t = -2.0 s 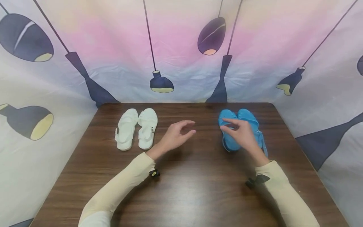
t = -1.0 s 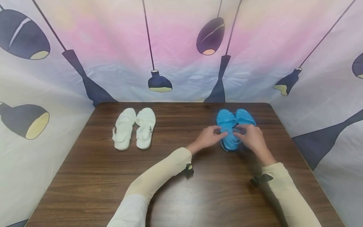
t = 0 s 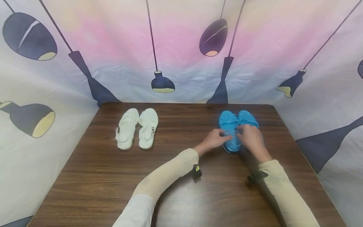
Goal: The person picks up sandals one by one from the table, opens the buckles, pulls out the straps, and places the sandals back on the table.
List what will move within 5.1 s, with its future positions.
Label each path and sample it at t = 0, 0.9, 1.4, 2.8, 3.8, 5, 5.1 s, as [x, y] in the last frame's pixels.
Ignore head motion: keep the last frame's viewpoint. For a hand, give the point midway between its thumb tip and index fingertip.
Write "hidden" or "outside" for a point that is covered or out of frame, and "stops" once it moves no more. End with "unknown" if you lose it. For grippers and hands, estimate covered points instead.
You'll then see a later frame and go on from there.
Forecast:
blue sandal: [230, 131] [215, 131] [199, 138] [190, 148] stops
left hand: [226, 137] [209, 132] [191, 140] [180, 155] [174, 159] stops
right hand: [233, 131] [218, 129] [201, 137] [187, 147] [178, 155] stops

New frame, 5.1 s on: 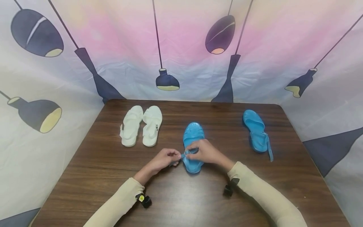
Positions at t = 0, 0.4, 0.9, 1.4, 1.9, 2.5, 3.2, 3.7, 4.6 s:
left hand: [177, 158] [178, 157] [179, 156] [178, 158] [177, 158] [177, 158] [177, 154] [179, 153] [182, 150]

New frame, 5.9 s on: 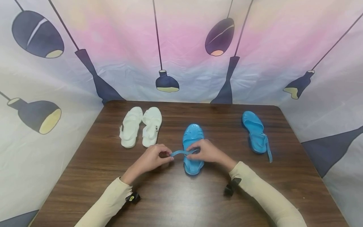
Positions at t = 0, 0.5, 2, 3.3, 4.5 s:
left hand: [168, 159] [172, 158] [184, 155] stops
right hand: [182, 156] [185, 151] [192, 152] [194, 152] [188, 155]

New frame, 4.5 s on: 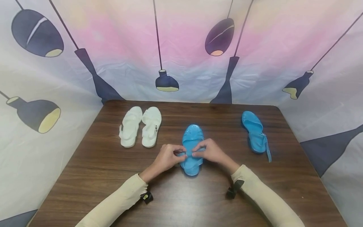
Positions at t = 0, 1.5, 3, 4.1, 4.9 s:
blue sandal: [193, 150] [192, 151] [192, 150] [199, 141] [220, 130]
left hand: [182, 155] [181, 153] [182, 157] [188, 147] [211, 134]
right hand: [187, 154] [186, 139] [193, 157] [200, 146] [224, 131]

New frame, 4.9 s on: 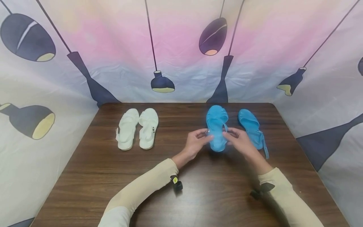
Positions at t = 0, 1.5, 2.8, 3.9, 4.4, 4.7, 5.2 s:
blue sandal: [217, 129] [230, 129] [230, 130] [227, 132] stops
blue sandal: [251, 129] [251, 129] [251, 130] [248, 118] [231, 119] [220, 122] [208, 128]
left hand: [208, 134] [222, 132] [221, 132] [228, 121] [224, 122] [214, 125] [201, 132]
right hand: [221, 130] [256, 131] [257, 132] [256, 121] [238, 123] [227, 126] [212, 131]

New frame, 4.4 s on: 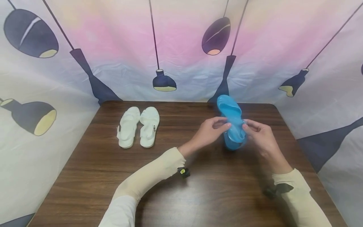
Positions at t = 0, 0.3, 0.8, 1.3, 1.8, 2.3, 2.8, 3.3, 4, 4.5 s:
blue sandal: [233, 119] [222, 122] [209, 127] [198, 134] [193, 139] [192, 143] stops
left hand: [225, 122] [215, 124] [202, 132] [190, 139] [185, 144] [183, 147] [182, 147] [195, 145] [194, 151] [194, 152]
right hand: [239, 123] [228, 126] [213, 131] [201, 137] [196, 143] [194, 147] [193, 149] [197, 151] stops

